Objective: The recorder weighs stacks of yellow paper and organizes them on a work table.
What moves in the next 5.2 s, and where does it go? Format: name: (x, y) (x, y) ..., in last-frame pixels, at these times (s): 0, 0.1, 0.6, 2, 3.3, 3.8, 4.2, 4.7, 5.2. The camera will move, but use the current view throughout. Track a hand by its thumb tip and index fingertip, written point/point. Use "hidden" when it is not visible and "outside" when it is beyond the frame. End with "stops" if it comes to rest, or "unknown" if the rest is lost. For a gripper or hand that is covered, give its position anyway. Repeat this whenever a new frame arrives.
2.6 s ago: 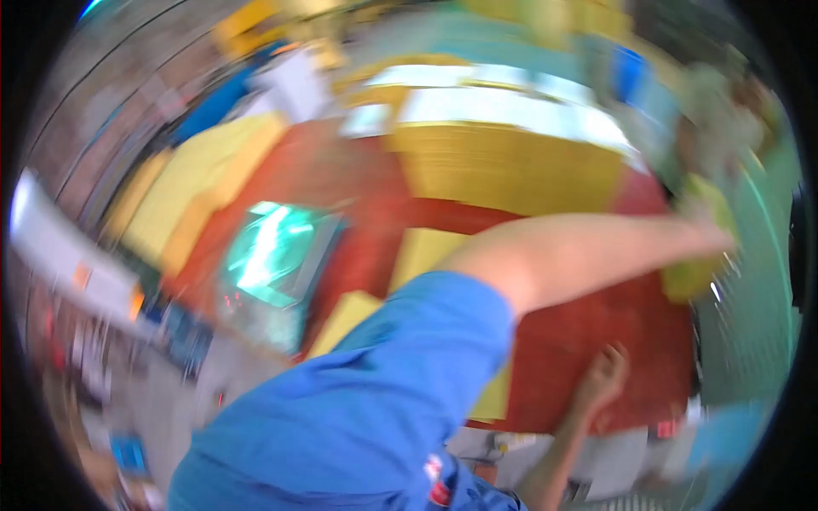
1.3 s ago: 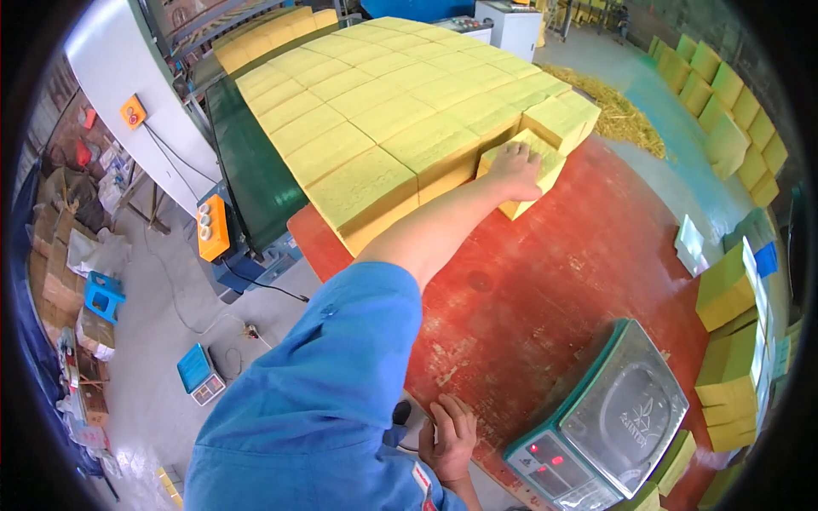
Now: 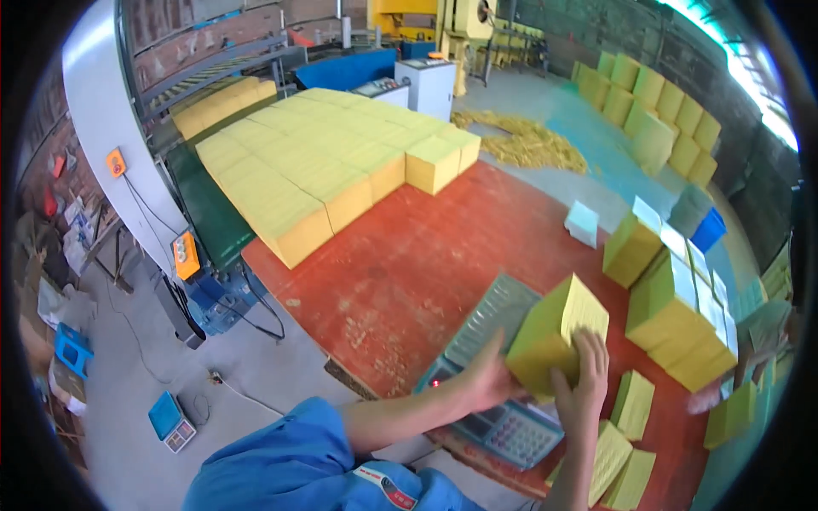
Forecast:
yellow paper block: (557, 337) (535, 333) (531, 342) (531, 342) (531, 342) (526, 354) stops
yellow paper block: (432, 165) (432, 165) (415, 166) (333, 370) (564, 304) (575, 294) (565, 315) (565, 315) (572, 309)
left hand: (505, 330)/(542, 344) (465, 331)/(477, 357) (441, 173)/(433, 147) (299, 357)/(319, 353) (575, 256)/(557, 265) (523, 269)/(548, 282) (392, 250)/(414, 260) (433, 242)/(452, 252) (601, 306)/(605, 265)
right hand: (561, 373)/(580, 336) (527, 379)/(546, 337) (361, 329)/(371, 311) (370, 393)/(392, 376) (594, 319)/(577, 318) (603, 312)/(576, 303) (626, 411)/(610, 386) (584, 447)/(568, 428) (579, 458)/(569, 443)

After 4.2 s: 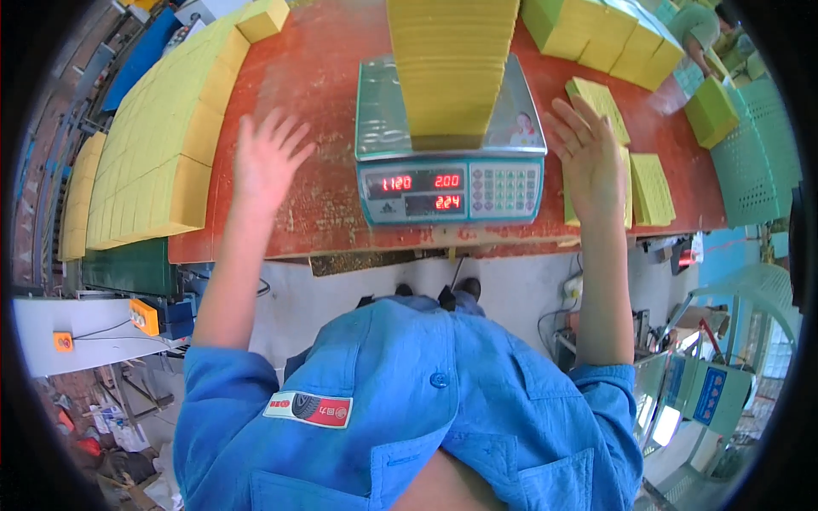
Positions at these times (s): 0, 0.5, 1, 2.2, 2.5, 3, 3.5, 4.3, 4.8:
thick yellow paper stack: (619, 192) (619, 192) (619, 192) (619, 192) (619, 192) (599, 181) (595, 183) (590, 185) (588, 183)
thin embossed yellow paper bundle: hidden hidden hidden outside (683, 100) (672, 116) (667, 108) (608, 184) (607, 181)
left hand: (246, 114)/(282, 109) (254, 66)/(292, 64) outside (561, 9)/outside (574, 200)/(572, 157) (574, 200)/(565, 173) (566, 202)/(560, 180) (576, 201)/(569, 169) (593, 194)/(571, 165)
right hand: (602, 113)/(567, 97) (584, 171)/(552, 159) (588, 189)/(565, 176) outside (703, 121)/(694, 102) (687, 137)/(679, 122) (679, 128)/(672, 115) (630, 200)/(623, 180) (625, 198)/(622, 187)

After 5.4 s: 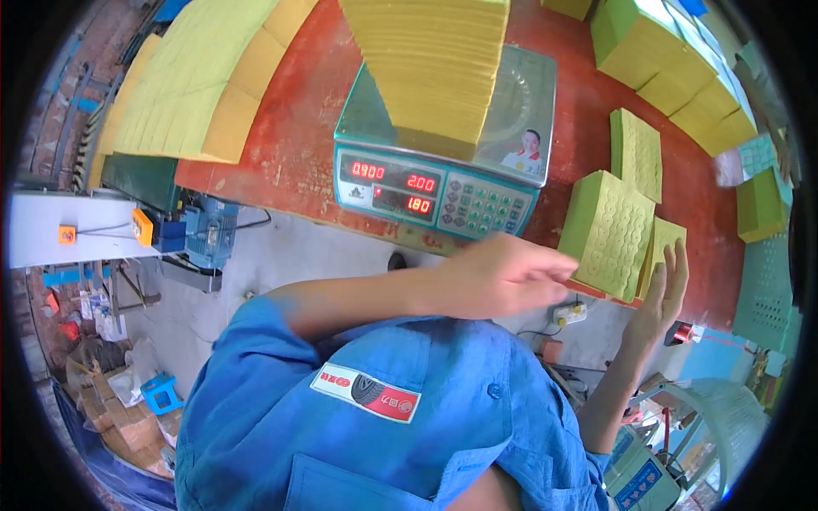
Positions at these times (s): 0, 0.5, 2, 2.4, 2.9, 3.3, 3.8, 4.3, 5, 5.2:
yellow paper block: (440, 112) (441, 101) (725, 243) (744, 223) (733, 168) (731, 150) stops
yellow paper block: (428, 36) (441, 17) (744, 211) (761, 197) (750, 144) (748, 134) stops
yellow paper block: outside outside outside outside outside outside outside outside (365, 8) (330, 76)
left hand: (561, 286)/(570, 255) outside (751, 216)/(731, 209) (761, 196)/(745, 184) (740, 207)/(718, 175) (583, 67)/(526, 35) (283, 19)/(264, 23) outside (373, 12)/outside (333, 94)/(327, 49)
right hand: (660, 264)/(669, 242) (511, 30)/(498, 29) (718, 261)/(712, 247) (726, 231)/(736, 234) (720, 173)/(735, 181) (735, 157)/(732, 147) (426, 235)/(404, 172) (313, 207)/(319, 193) (315, 202)/(306, 181) (308, 235)/(305, 222)

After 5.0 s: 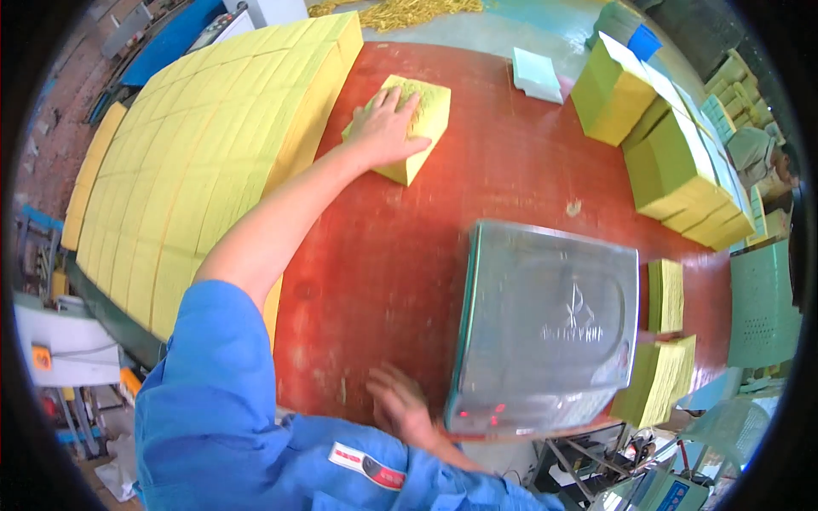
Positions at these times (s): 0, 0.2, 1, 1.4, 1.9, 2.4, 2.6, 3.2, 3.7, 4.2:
yellow paper block: (403, 128) (386, 249) (497, 399) (590, 317) (592, 338) stops
thick yellow paper stack: (648, 383) (648, 383) (648, 383) (648, 383) (637, 387) (629, 421) (612, 415) (630, 421) (623, 409) (639, 424)
left hand: (422, 143)/(408, 97) (402, 286)/(391, 221) (384, 458)/(450, 411) (504, 390)/(562, 378) (621, 415)/(605, 386) (599, 429)/(582, 410) (589, 430)/(574, 410) (612, 429)/(601, 404) (613, 439)/(588, 408) (641, 416)/(632, 412)
right hand: (382, 402)/(371, 384) (383, 437)/(373, 422) (481, 492)/(546, 476) (574, 372)/(601, 339) (648, 346)/(641, 334) (645, 406)/(651, 379) (648, 409)/(663, 369) (655, 381)/(656, 354) (628, 417)/(614, 412) (655, 432)/(643, 415)

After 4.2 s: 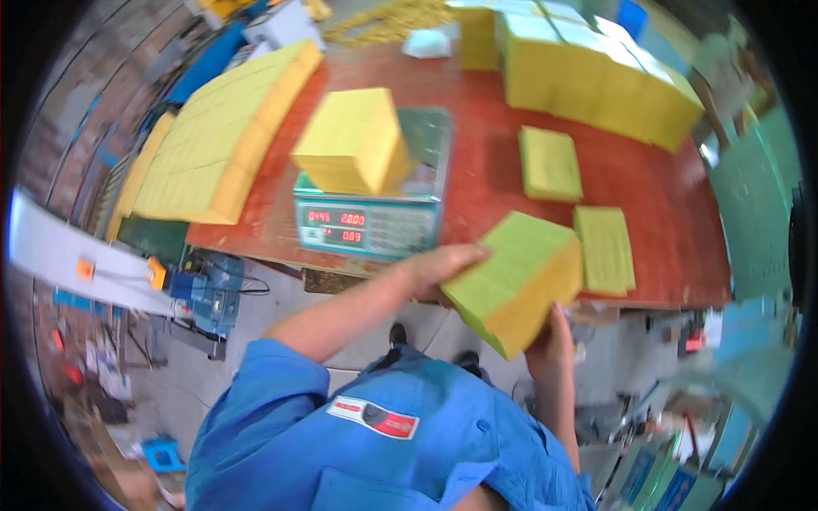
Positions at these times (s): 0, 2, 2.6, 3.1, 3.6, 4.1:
thick yellow paper stack: (514, 281) (368, 100) (337, 95) (337, 105) stops
left hand: (489, 251)/(501, 265) (288, 93)/(324, 85) (310, 106)/(316, 75) (239, 103)/(261, 90) (206, 208)/(215, 203) (220, 223)/(232, 212)
right hand: (556, 304)/(539, 286) (418, 92)/(422, 86) (365, 97)/(369, 73) (395, 109)/(399, 83) (540, 260)/(536, 248) (547, 274)/(541, 264)

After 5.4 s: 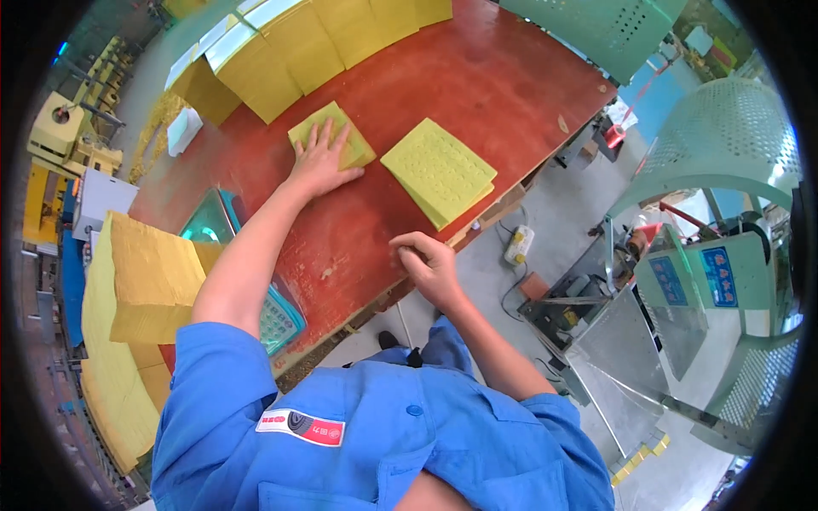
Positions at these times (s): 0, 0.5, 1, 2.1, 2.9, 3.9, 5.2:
small yellow paper stack: (331, 138) (326, 154) (333, 189) (347, 215) (338, 212) stops
thin loose yellow paper stack: (438, 172) (437, 173) (438, 177) (443, 174) (452, 190) (389, 183) (111, 249)
left hand: (357, 174)/(344, 125) (330, 183)/(302, 149) (316, 190)/(295, 180) (331, 215)/(303, 193) (437, 215)/(428, 187) (358, 219)/(346, 191) (94, 273)/(106, 264)
right hand: (408, 251)/(400, 243) (467, 188)/(475, 158) (469, 191)/(478, 161) (483, 186)/(487, 166) (482, 229)/(486, 203) (446, 191)/(429, 154) (101, 245)/(123, 236)

